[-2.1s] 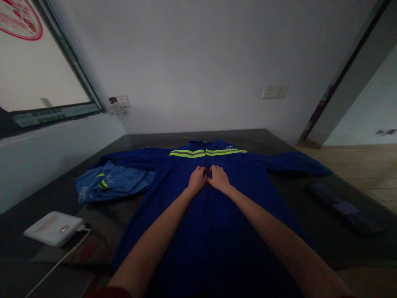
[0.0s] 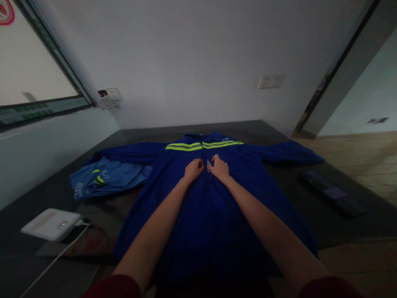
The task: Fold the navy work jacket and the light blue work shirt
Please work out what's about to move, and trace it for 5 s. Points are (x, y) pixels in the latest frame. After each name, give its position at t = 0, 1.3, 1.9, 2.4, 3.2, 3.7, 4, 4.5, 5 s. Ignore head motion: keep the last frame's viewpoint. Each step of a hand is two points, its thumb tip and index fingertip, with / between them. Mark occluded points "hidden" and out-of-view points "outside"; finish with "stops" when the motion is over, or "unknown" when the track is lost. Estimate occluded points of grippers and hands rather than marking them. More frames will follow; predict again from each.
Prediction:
right hand: (211, 165)/(213, 161) (215, 157)/(214, 157) (210, 164)/(208, 161) (212, 161)/(210, 159) (212, 157)/(208, 161) (211, 162)/(208, 163) (210, 163)/(209, 164) stops

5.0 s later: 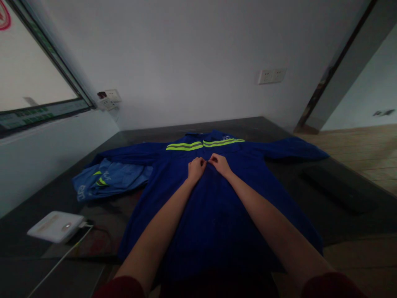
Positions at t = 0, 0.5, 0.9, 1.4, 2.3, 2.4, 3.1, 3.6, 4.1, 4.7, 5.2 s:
left hand: (205, 162)/(205, 164) (207, 163)/(205, 164) (207, 163)/(205, 165) (205, 163)/(205, 165) (206, 162)/(206, 163) (205, 162)/(205, 163) (205, 162)/(205, 164) (204, 162)/(208, 161) (206, 185)/(209, 183) (209, 189)/(208, 187) (210, 189)/(209, 189)
right hand: (209, 161)/(210, 163) (209, 160)/(211, 162) (209, 160)/(210, 162) (209, 161)/(210, 162) (211, 161)/(209, 161) (211, 161)/(209, 161) (210, 163)/(207, 163) (208, 178)/(209, 172) (219, 190)/(216, 182) (220, 187)/(217, 184) (218, 183)/(216, 183)

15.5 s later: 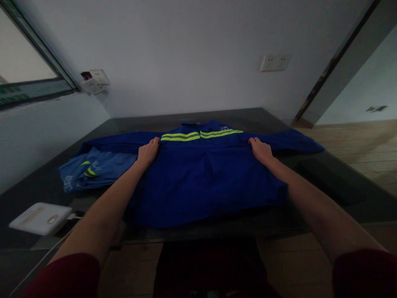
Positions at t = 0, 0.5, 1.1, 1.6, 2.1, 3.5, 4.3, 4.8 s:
left hand: (159, 144)/(159, 142) (196, 192)/(200, 187) (202, 219)/(216, 208) (207, 174)/(206, 169) (208, 176)/(206, 175) (213, 173)/(211, 173) stops
right hand: (253, 145)/(250, 143) (242, 169)/(236, 168) (234, 209)/(226, 191) (209, 170)/(217, 165) (224, 171)/(219, 162) (216, 168)/(212, 165) (221, 170)/(218, 169) (216, 171)/(214, 171)

